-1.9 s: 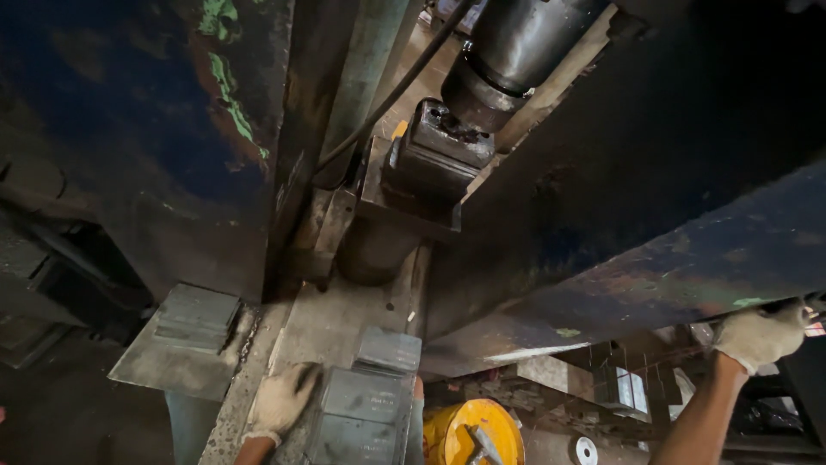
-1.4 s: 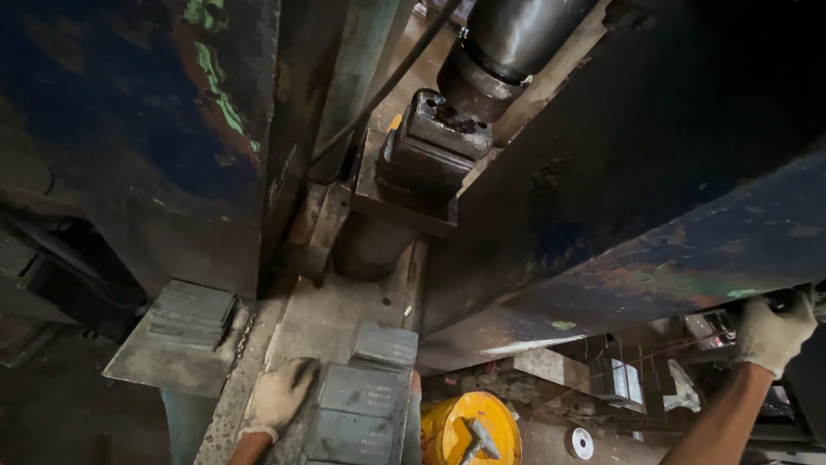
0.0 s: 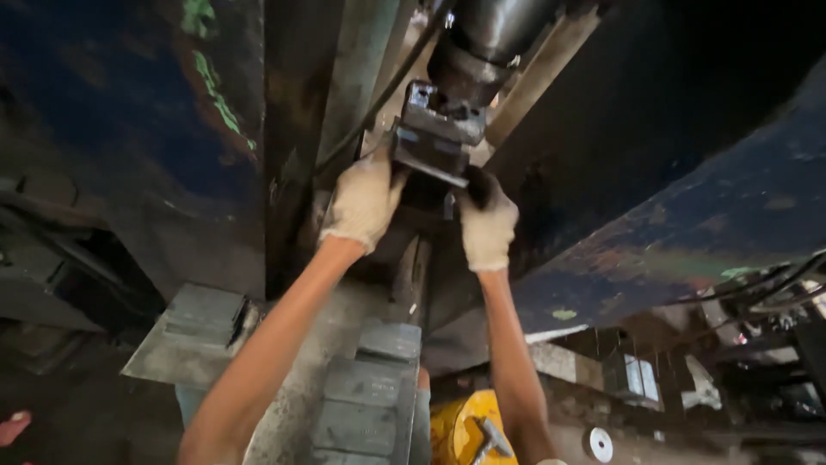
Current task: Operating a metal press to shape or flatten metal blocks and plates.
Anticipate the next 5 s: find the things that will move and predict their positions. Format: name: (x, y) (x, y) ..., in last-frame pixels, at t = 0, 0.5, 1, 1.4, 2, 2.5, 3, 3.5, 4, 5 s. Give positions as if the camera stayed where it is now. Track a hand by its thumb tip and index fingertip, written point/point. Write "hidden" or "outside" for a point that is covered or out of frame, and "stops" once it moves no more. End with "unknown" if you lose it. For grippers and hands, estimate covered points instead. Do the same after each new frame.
grey rectangular metal plate: (430, 155) (397, 329) (389, 325) stops
grey rectangular metal plate: hidden hidden hidden hidden (349, 270) (361, 244) (445, 136) (431, 125) (432, 131) (425, 134)
left hand: (402, 174)/(385, 140) (377, 310)/(364, 312) (360, 320)/(348, 328) (311, 333)/(311, 332) (313, 334)/(313, 333) (332, 256)/(346, 239) (436, 134)/(440, 144) (397, 134)/(387, 112) (391, 131)/(383, 125) (309, 361)/(308, 352)
right hand: (463, 188)/(474, 166) (435, 318)/(430, 322) (390, 281)/(403, 274) (296, 259)/(304, 245) (337, 292)/(335, 255) (374, 252)/(386, 203) (536, 129)/(524, 118) (473, 140)/(477, 132) (461, 152)/(469, 156) (760, 265)/(791, 261)

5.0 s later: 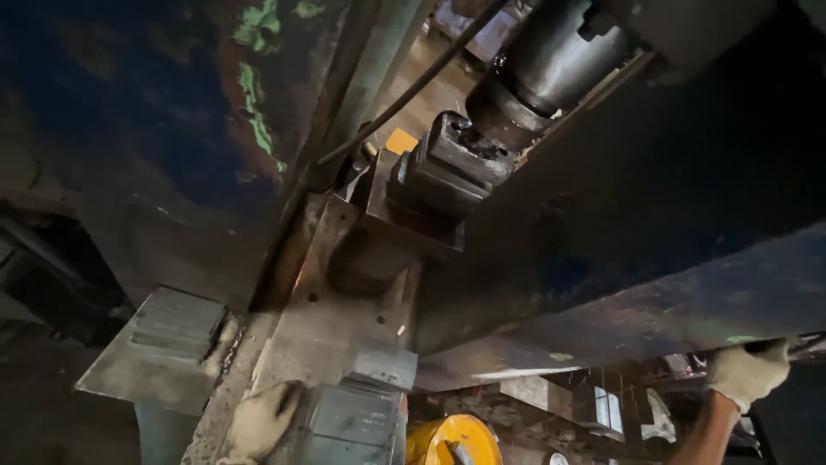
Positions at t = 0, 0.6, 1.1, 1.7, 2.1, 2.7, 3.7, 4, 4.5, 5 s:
grey rectangular metal plate: (450, 177) (450, 177) (450, 177) (450, 177) (450, 177) (450, 177) (391, 356) (388, 360) stops
black press control lever: (756, 349) (755, 348) (756, 350) (764, 350) (746, 350) hidden hidden hidden hidden (754, 368)
left hand: (296, 394)/(295, 384) (298, 395)/(296, 386) (297, 393)/(295, 383) (296, 391)/(292, 383) (295, 391)/(292, 382) (368, 246)/(359, 225) (371, 334)/(351, 332) (384, 356)/(357, 354) (332, 343)/(322, 337) (287, 373)/(282, 364)
right hand: (746, 334)/(773, 333) (747, 332)/(780, 336) (747, 330)/(776, 335) (736, 345)/(771, 327) (705, 329)/(737, 322) (643, 332)/(670, 328) (437, 353)/(427, 356) (415, 351)/(423, 362) (551, 351)/(550, 350) (745, 371)/(779, 358)

